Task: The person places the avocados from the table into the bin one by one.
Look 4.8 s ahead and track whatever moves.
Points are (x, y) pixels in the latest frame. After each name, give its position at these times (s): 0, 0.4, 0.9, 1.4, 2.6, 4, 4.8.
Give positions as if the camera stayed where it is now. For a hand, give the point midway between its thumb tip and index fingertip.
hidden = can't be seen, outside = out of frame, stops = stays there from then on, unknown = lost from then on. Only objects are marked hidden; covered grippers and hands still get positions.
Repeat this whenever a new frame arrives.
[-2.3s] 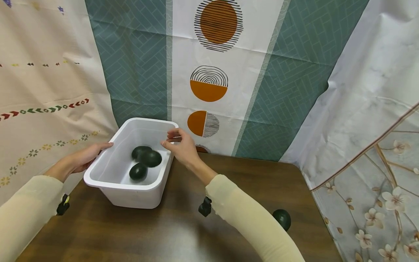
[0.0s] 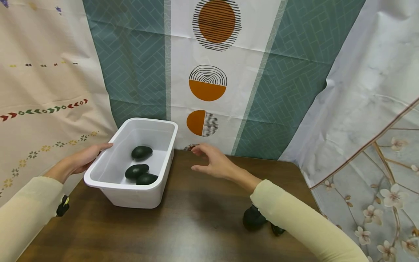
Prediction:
dark green avocado: (254, 218) (254, 218) (254, 218) (254, 218) (254, 218) (253, 218) (234, 202)
right hand: (189, 160) (196, 166) (204, 171) (216, 175) (238, 201) (248, 219) (231, 202)

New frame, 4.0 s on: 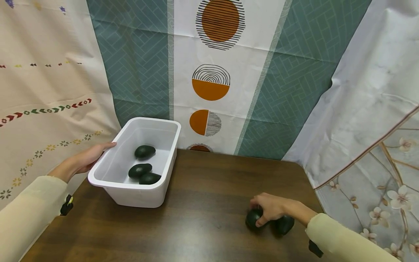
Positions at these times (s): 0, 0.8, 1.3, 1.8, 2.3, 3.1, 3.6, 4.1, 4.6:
dark green avocado: (257, 219) (238, 203) (228, 198) (220, 194) (210, 191) (203, 188) (201, 180) (196, 170) (192, 162)
right hand: (251, 220) (234, 202) (224, 200) (215, 195) (206, 193) (198, 189) (195, 181) (191, 170) (186, 162)

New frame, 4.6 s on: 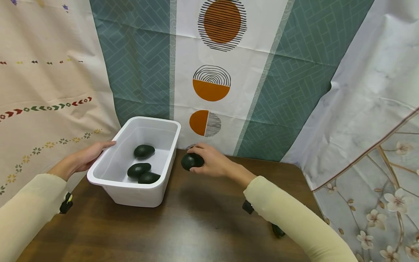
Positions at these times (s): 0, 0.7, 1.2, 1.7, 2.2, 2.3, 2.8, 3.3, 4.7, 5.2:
dark green avocado: (192, 162) (183, 156) (176, 155) (166, 156) (158, 159) (157, 159) (150, 157) (147, 142) (162, 134) (132, 176)
right hand: (186, 162) (177, 158) (170, 155) (160, 156) (152, 159) (150, 160) (144, 158) (144, 141) (160, 130) (162, 130)

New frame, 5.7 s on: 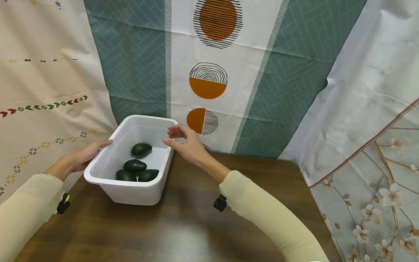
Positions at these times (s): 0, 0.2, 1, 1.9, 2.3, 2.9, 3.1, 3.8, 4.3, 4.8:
right hand: (163, 135) (167, 137) (190, 146) (208, 156) (222, 160) (234, 168) (238, 169) (250, 174) (257, 190) (270, 203)

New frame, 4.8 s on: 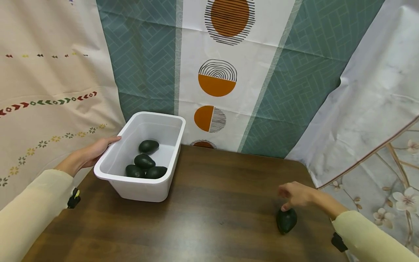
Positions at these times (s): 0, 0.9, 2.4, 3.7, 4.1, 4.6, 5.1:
dark green avocado: (286, 220) (282, 217) (261, 195) (232, 175) (226, 173) (217, 171) (212, 166)
right hand: (278, 204) (276, 211) (254, 192) (224, 174) (218, 172) (209, 169) (204, 164)

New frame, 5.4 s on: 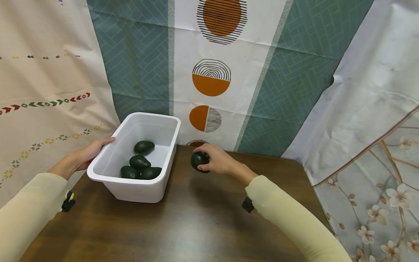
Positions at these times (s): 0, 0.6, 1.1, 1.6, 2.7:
dark green avocado: (200, 162) (188, 154) (176, 147) (167, 138) (159, 128)
right hand: (193, 160) (180, 152) (169, 147) (161, 135) (161, 120)

